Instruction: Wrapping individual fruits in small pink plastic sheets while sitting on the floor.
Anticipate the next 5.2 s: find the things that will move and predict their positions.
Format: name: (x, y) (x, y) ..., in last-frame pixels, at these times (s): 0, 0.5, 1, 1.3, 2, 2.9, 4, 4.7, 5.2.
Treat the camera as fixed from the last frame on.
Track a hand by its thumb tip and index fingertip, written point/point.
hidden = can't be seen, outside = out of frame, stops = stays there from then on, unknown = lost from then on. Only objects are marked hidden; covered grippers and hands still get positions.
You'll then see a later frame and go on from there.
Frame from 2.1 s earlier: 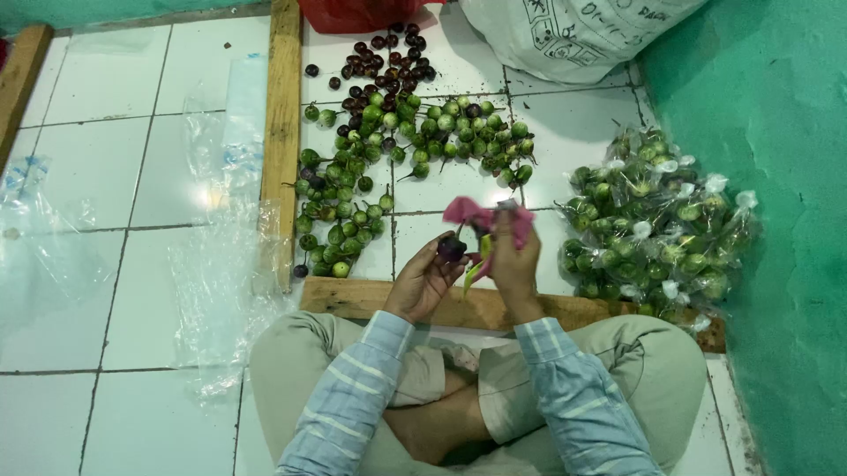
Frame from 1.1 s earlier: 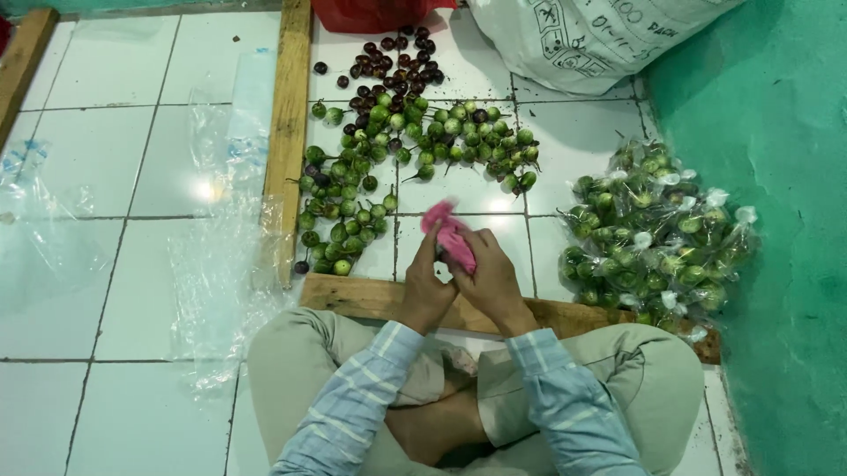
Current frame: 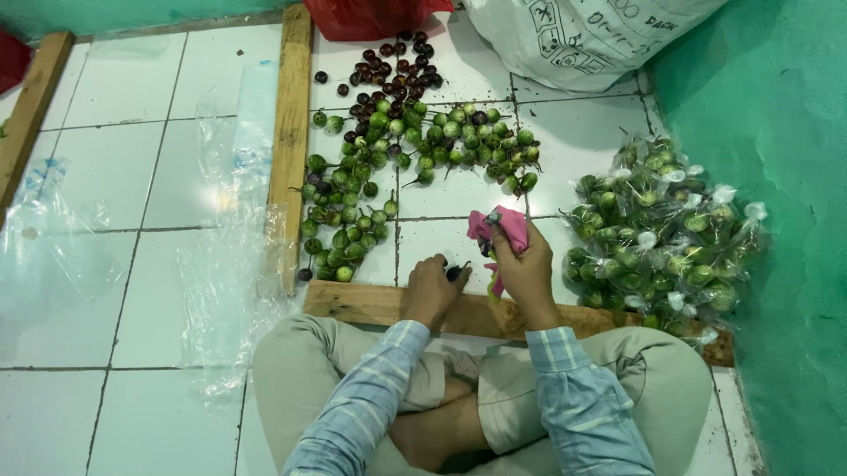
pink cloth with yellow trim: (500, 233) (488, 211) (483, 214) (484, 212) (459, 231) (462, 242) (447, 255) (464, 247) (471, 241)
small round purple eggplant: hidden hidden hidden hidden (438, 252) (445, 274) hidden (437, 261) (442, 263)
left hand: (467, 273)/(446, 271) (454, 175)/(444, 165) (455, 148)/(447, 149) (455, 144)/(449, 139) (449, 263)/(447, 240) (461, 277)/(466, 263) (431, 258)/(434, 255) (443, 256)/(438, 244) (459, 279)/(448, 239)
right hand: (498, 230)/(502, 230) (476, 212)/(480, 213) (473, 213)/(475, 211) (475, 213)/(478, 213) (443, 245)/(451, 229) (460, 244)/(466, 248) (431, 259)/(438, 266) (450, 243)/(456, 258) (448, 245)/(455, 238)

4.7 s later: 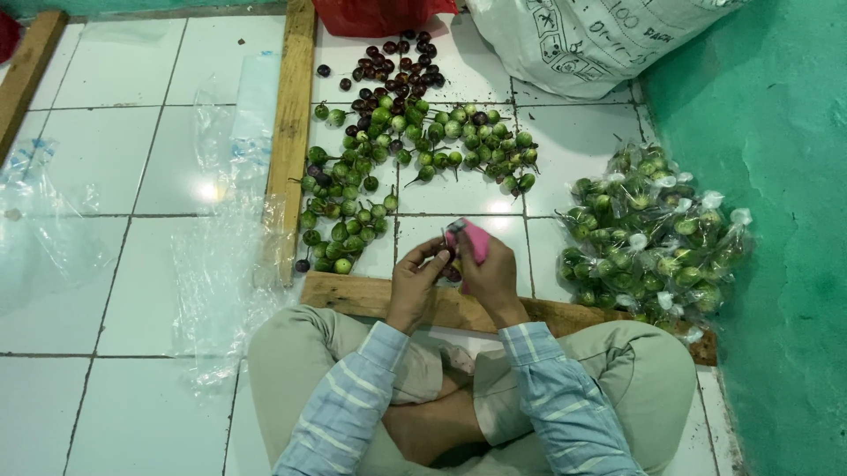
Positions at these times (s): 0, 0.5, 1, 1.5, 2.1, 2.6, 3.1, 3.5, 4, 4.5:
pink cloth with yellow trim: (472, 242) (479, 237) (439, 253) (504, 233) (487, 238) (487, 235) (475, 224) (468, 222) (472, 214) (460, 256)
small dark round eggplant: hidden hidden hidden hidden hidden hidden hidden hidden (439, 202) (433, 255)
left hand: (449, 251)/(443, 240) (466, 274)/(456, 234) (442, 267)/(442, 267) (453, 260)/(448, 252) (443, 267)/(439, 263) (433, 247)/(425, 240) (396, 164)/(401, 147) (392, 155)/(401, 146) (443, 213)/(423, 177) (440, 256)/(441, 242)
right hand: (459, 237)/(464, 253) (457, 240)/(463, 233) (438, 265)/(446, 259) (509, 215)/(499, 228) (487, 231)/(484, 230) (486, 227)/(481, 224) (485, 218)/(477, 231) (471, 214)/(465, 228) (481, 214)/(467, 206) (451, 252)/(452, 260)

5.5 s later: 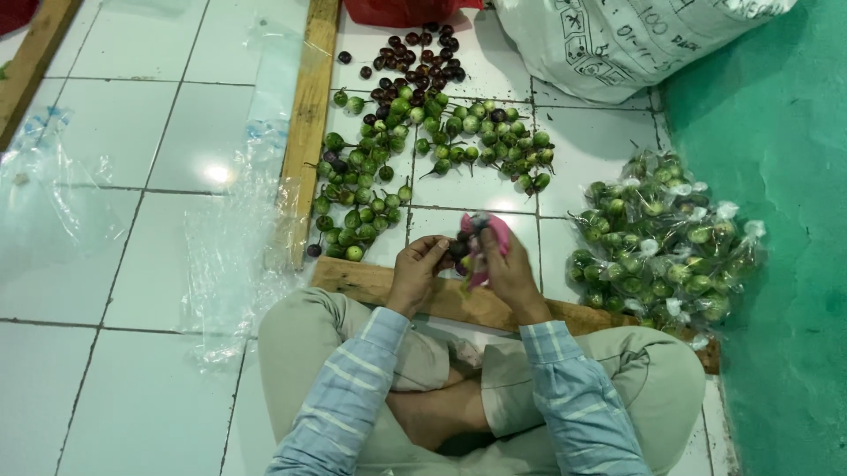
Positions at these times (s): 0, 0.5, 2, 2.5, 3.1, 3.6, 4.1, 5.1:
pink cloth with yellow trim: (490, 241) (476, 250) (479, 237) (455, 235) (473, 242) (477, 250) (466, 285) (481, 302)
left hand: (446, 241)/(448, 240) (453, 246)/(454, 241) (471, 267)/(459, 225) (448, 250)/(447, 247) (448, 243)/(450, 242) (455, 251)/(456, 243) (462, 250)/(456, 230) (369, 251)/(363, 242)
right hand: (477, 236)/(468, 229) (470, 245)/(467, 251) (466, 251)/(469, 225) (451, 252)/(456, 228) (464, 247)/(466, 235) (466, 246)/(473, 255) (468, 307)/(480, 282) (362, 289)/(371, 279)

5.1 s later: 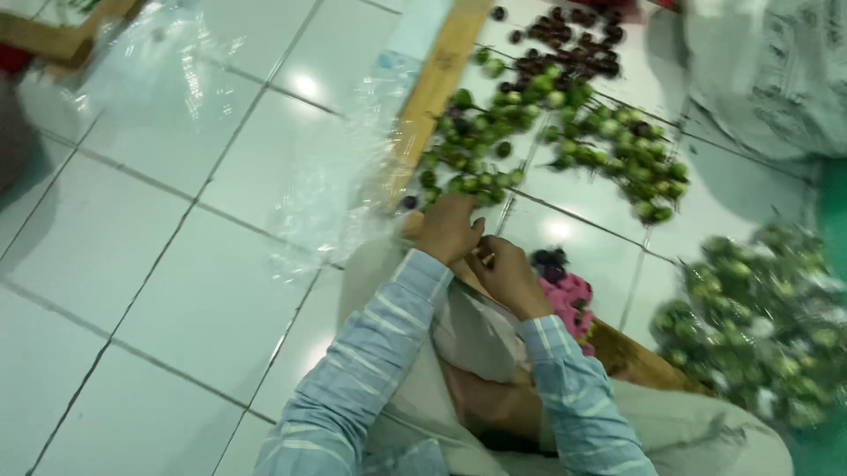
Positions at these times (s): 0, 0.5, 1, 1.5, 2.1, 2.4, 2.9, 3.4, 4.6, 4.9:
small dark round eggplant: (557, 258) (557, 258) (557, 258) (557, 258) (557, 258) (557, 258) (557, 258) (557, 258) (557, 257) (594, 226)
small clear plastic bag: hidden (336, 201) (339, 204) (389, 193) (550, 236) (594, 227) (590, 236) (590, 210) (562, 229) (566, 228)
left hand: (482, 222)/(475, 210) (337, 215)/(323, 210) (330, 215)/(332, 206) (383, 180)/(385, 180) (544, 249)/(550, 209) (585, 245)/(589, 236) (579, 234)/(572, 243) (560, 216)/(576, 215) (557, 219)/(557, 218) (553, 214)/(555, 208)
right hand: (465, 257)/(471, 250) (336, 226)/(347, 219) (340, 179)/(352, 183) (404, 205)/(399, 203) (572, 256)/(567, 248) (622, 248)/(621, 238) (605, 245)/(606, 254) (592, 237)/(597, 227) (558, 260)/(564, 260) (602, 234)/(601, 227)

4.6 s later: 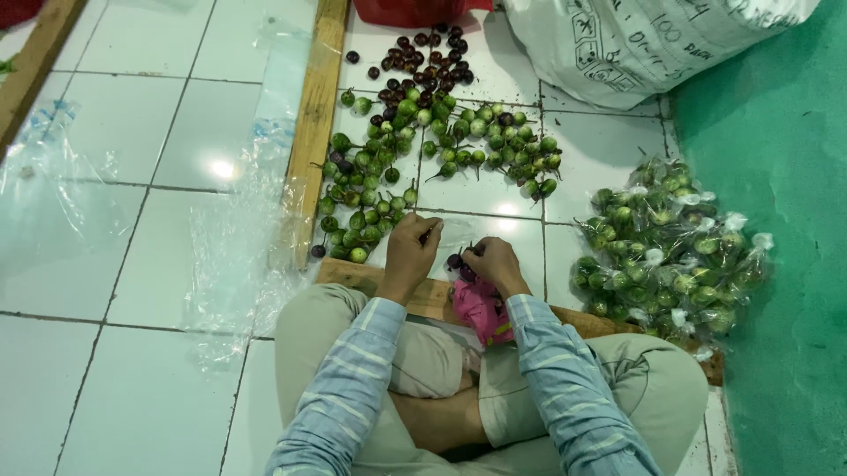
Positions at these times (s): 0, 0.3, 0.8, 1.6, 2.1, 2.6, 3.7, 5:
large round purple eggplant: (467, 272) (467, 272) (467, 272) (470, 265) (478, 237) (470, 234) hidden hidden
small dark round eggplant: (470, 254) (483, 217) (454, 228) hidden hidden hidden hidden hidden
small clear plastic bag: (447, 231) (453, 229) (444, 232) (450, 236) (452, 240) (453, 242) stops
left hand: (438, 224)/(441, 223) (431, 221)/(434, 214) (442, 219)/(447, 219) (432, 222)/(437, 223) (438, 221)/(441, 222) (452, 228)/(455, 231) (435, 225)/(434, 228) (447, 244)/(444, 239)
right hand: (466, 257)/(474, 255) (487, 223)/(486, 216) (455, 230)/(456, 215) (461, 271)/(473, 262) (485, 232)/(476, 224) (455, 229)/(465, 234) (466, 259)/(469, 245) (464, 237)/(459, 233)

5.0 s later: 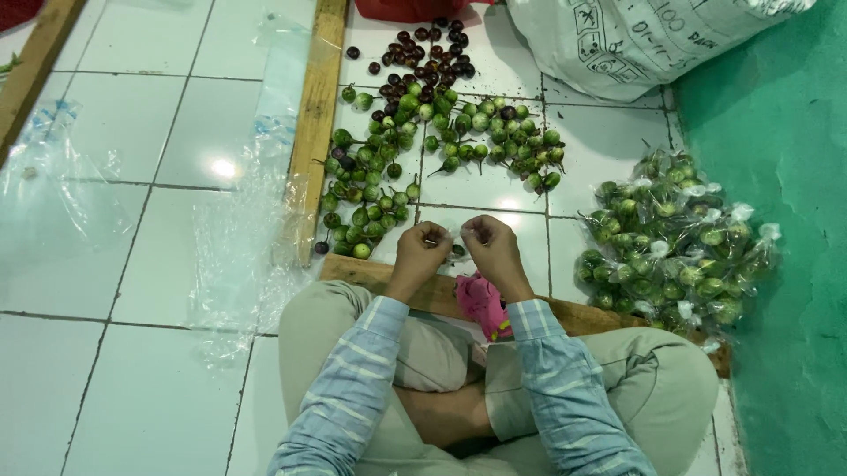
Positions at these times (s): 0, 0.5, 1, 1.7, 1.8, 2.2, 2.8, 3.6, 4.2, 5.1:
small clear plastic bag: (455, 246) (457, 241) (455, 262) (500, 249) (509, 248) (507, 240) (505, 236) (500, 264) (526, 237) (491, 265)
left hand: (449, 242)/(446, 236) (451, 244)/(450, 234) (441, 247)/(445, 238) (470, 240)/(484, 232) (476, 237)/(489, 228) (492, 232)/(506, 223) (523, 266)/(520, 225) (500, 264)/(487, 272) (515, 235)/(526, 228) (485, 263)/(489, 258)
right hand: (466, 234)/(461, 231) (462, 245)/(454, 230) (473, 251)/(465, 241) (521, 233)/(517, 224) (528, 235)/(519, 224) (510, 245)/(509, 235) (510, 231)/(510, 236) (517, 260)/(503, 260) (532, 249)/(522, 270) (493, 282)/(489, 244)

